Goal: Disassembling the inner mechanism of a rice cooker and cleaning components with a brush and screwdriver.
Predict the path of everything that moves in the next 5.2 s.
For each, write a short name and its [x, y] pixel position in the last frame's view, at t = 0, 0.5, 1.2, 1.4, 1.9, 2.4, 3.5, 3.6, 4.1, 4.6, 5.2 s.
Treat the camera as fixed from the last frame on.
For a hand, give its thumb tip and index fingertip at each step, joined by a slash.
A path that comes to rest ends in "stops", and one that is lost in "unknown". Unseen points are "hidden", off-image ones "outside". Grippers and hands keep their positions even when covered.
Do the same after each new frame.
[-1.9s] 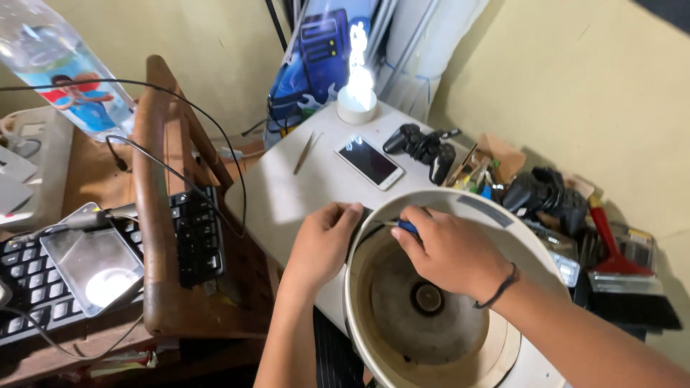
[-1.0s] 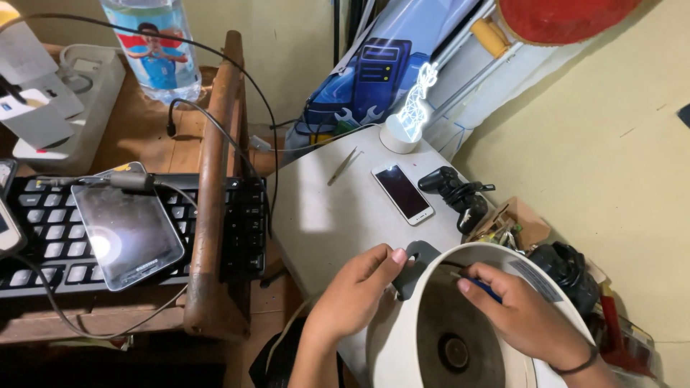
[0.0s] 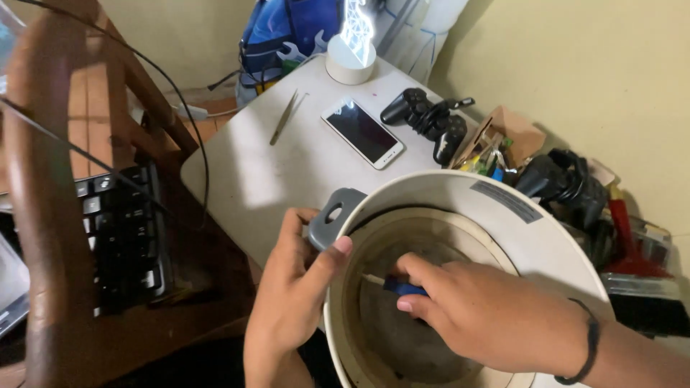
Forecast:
white rice cooker body: [464, 296] [439, 288] [418, 282] [424, 284] [432, 274] [438, 274] [443, 273] [442, 279] [450, 286] [447, 290] [437, 298]
blue-handled screwdriver: [403, 287] [408, 276] [402, 256] [408, 264] [411, 252] [385, 216] [356, 234] [345, 234] [351, 235] [343, 240] [457, 241]
small metal screwdriver bit: [371, 278] [369, 269] [364, 244] [369, 252] [371, 244] [351, 211] [331, 220] [324, 219] [333, 223] [329, 223] [407, 233]
left hand: [341, 239]/[328, 236] [326, 214]/[326, 196] [305, 214]/[311, 201] [304, 211]/[312, 196] [311, 199]/[318, 198] [309, 201]/[311, 202] [315, 198]/[319, 200] [316, 199]/[322, 201] [317, 203]/[324, 202] [319, 203]/[326, 198] [348, 215]/[342, 210]
right hand: [404, 306]/[403, 281] [418, 300]/[425, 281] [421, 274]/[427, 260] [427, 280]/[442, 268] [430, 266]/[432, 250] [395, 226]/[421, 228] [357, 255]/[400, 258] [337, 241]/[366, 266] [366, 251]/[367, 245] [344, 245]/[362, 292] [448, 254]/[444, 241]

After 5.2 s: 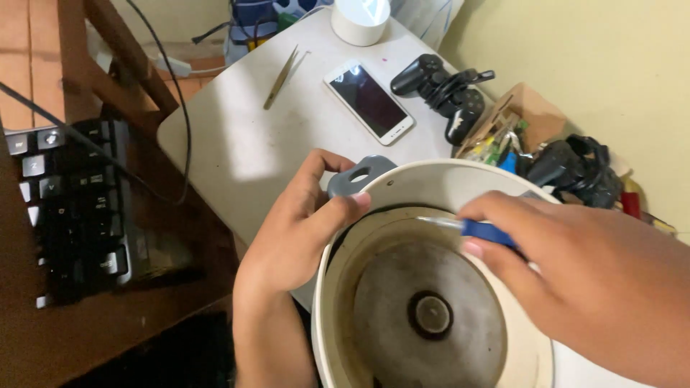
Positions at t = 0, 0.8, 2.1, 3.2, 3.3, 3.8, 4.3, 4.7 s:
white rice cooker body: [444, 289] [365, 279] [426, 266] stops
blue-handled screwdriver: [484, 232] outside outside outside outside outside outside outside
small metal screwdriver bit: [426, 219] outside [650, 368] hidden hidden hidden hidden hidden
left hand: [362, 195]/[353, 188] [348, 237]/[339, 195] [655, 373]/[640, 371] [586, 274]/[575, 273] [590, 274]/[580, 274] [593, 272]/[570, 268] [594, 269]/[595, 266] [579, 270]/[591, 262]
right hand: [475, 247]/[467, 230] outside outside outside outside outside outside/[537, 387] outside

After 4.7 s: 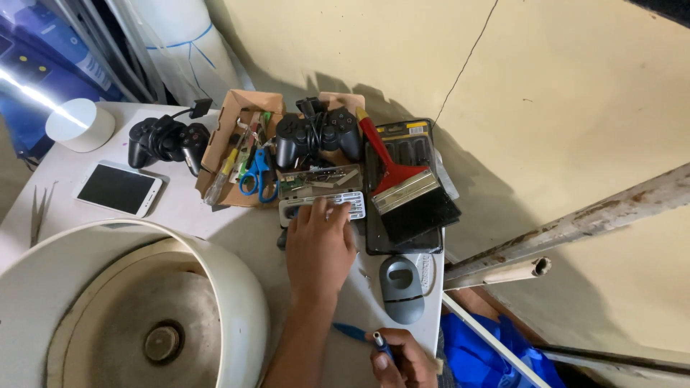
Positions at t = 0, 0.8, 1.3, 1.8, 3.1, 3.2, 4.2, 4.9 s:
white rice cooker body: [127, 316] [127, 316] [127, 316] [127, 316] [127, 316] [127, 316] [179, 342] [174, 345]
blue-handled screwdriver: [383, 346] [385, 341] [388, 357] outside outside outside [54, 361] [45, 365]
small metal screwdriver bit: hidden [372, 265] outside outside outside outside [15, 372] [4, 376]
left hand: [341, 221]/[347, 208] [371, 277]/[371, 262] outside outside outside outside outside outside
right hand: [376, 353]/[368, 342] [381, 349]/[370, 338] [383, 351]/[375, 343] outside/[377, 384] outside outside [54, 369]/[66, 360] [40, 375]/[55, 369]

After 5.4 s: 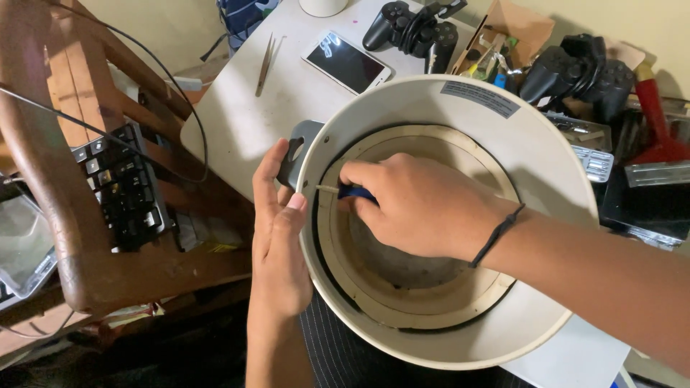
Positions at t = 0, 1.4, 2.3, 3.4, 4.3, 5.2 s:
blue-handled screwdriver: [355, 192] [359, 196] [343, 190] stops
right hand: [358, 198]/[365, 203] [352, 203]/[347, 192] [354, 193]/[355, 201] [350, 196]/[351, 220] [343, 212]/[349, 222] [344, 195]/[359, 218]

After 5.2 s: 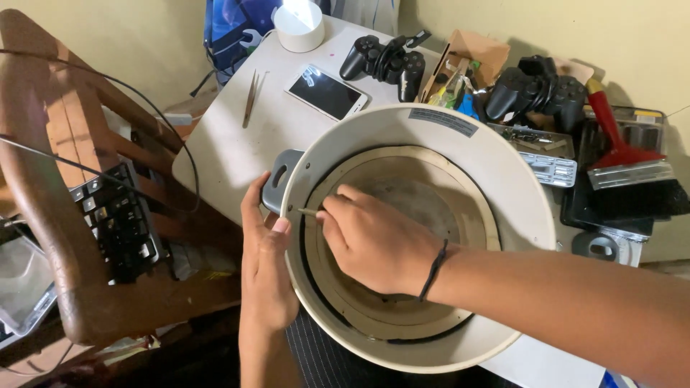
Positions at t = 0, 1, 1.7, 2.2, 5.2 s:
white rice cooker body: [417, 237] [414, 236] [366, 206] stops
blue-handled screwdriver: [321, 214] [308, 209] [506, 246] outside hidden
small metal screwdriver bit: [302, 210] [294, 208] [445, 237] outside hidden
left hand: [280, 221]/[270, 174] [276, 220]/[271, 173] [317, 282]/[285, 248] outside [574, 169]/[575, 163]
right hand: [322, 215]/[338, 236] [333, 208]/[319, 207] [476, 266]/[442, 248] outside unknown

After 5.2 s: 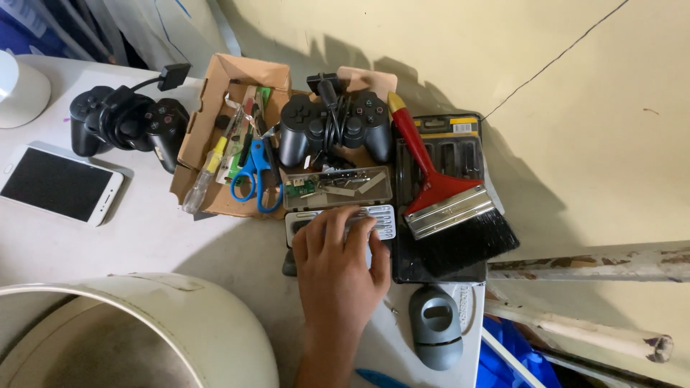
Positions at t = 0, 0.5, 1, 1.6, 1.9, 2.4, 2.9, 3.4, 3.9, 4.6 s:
blue-handled screwdriver: hidden hidden outside [416, 221] [411, 221] [401, 219] [406, 221] [411, 228] [407, 228] [426, 231]
left hand: [371, 233]/[372, 224] [381, 234]/[369, 225] [400, 232]/[369, 226] [390, 228]/[363, 220] [383, 229]/[363, 218] [381, 224]/[361, 217] [367, 236]/[363, 215] [373, 238]/[362, 215] [364, 236]/[362, 215] [340, 200]/[352, 210]

